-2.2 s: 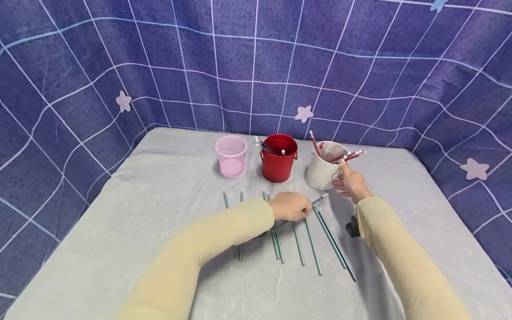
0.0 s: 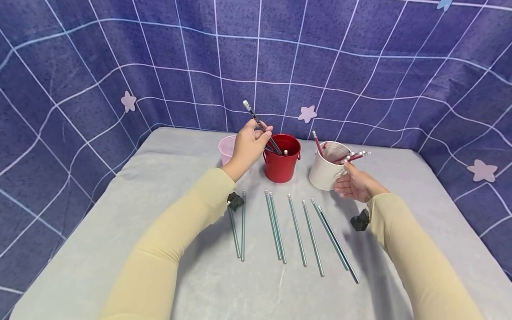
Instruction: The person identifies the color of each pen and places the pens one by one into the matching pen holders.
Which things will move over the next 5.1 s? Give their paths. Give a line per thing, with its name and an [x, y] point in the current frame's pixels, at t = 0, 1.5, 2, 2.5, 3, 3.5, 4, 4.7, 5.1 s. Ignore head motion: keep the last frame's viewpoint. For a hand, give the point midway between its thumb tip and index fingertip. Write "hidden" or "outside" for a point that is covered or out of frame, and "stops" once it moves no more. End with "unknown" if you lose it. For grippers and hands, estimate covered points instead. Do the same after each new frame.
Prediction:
dark blue pencil: [263, 129] [276, 136] [274, 140] [278, 152] stops
left hand: [264, 130] [276, 139] [275, 144] [273, 144] [271, 148] [269, 176] [300, 199] [325, 222] [326, 229]

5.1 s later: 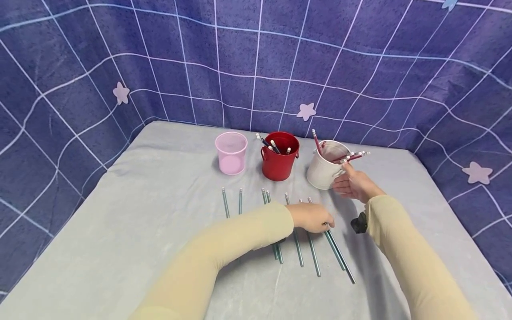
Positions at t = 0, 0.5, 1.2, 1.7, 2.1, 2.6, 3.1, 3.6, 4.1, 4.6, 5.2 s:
dark blue pencil: [335, 245] [327, 248] [316, 231] [310, 215] [298, 192] [287, 174] [274, 147] [252, 122] [254, 125] [264, 133] [273, 142]
left hand: [324, 229] [312, 233] [306, 230] [301, 214] [288, 192] [277, 166] [260, 138] [238, 114] [245, 119] [256, 130] [265, 137]

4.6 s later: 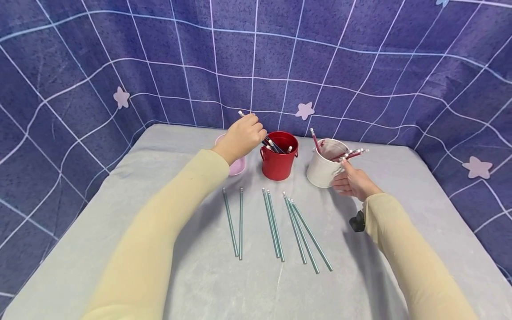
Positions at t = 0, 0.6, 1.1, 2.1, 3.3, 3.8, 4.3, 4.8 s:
dark blue pencil: [262, 133] [271, 142] stops
green pencil: [230, 222] [230, 222] [230, 222] [231, 223] [205, 204] [217, 180] [228, 150] [214, 118]
left hand: [254, 130] [263, 137] [264, 138] [216, 199] [214, 182] [216, 153] [220, 131] [196, 101]

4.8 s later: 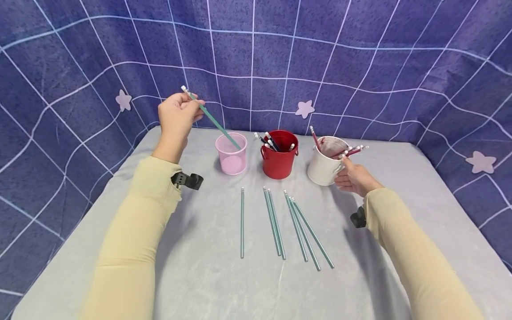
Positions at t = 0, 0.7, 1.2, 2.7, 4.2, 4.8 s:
green pencil: [211, 117] [210, 117] [215, 122] [218, 146] stops
green pencil: [242, 223] [242, 223] [242, 223] [242, 223] [241, 223] [238, 202]
left hand: [194, 101] [193, 104] [202, 107] [205, 141] [236, 201] [239, 178]

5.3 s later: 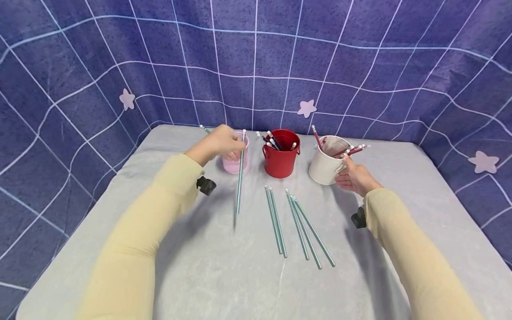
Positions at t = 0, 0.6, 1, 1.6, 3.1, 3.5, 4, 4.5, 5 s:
green pencil: [241, 172] [224, 110] [214, 112] [213, 125] [221, 141] stops
left hand: [237, 150] [208, 96] [197, 101] [198, 115] [214, 151] [239, 177] [259, 205] [261, 210] [263, 212]

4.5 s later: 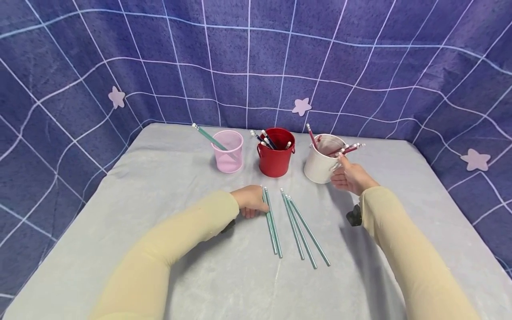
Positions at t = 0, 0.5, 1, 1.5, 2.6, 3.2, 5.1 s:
green pencil: [269, 221] [264, 222] [246, 213] [242, 185] [217, 124] [196, 115] [217, 137]
left hand: [256, 211] [258, 212] [248, 205] [245, 176] [214, 125] [190, 110] [223, 177]

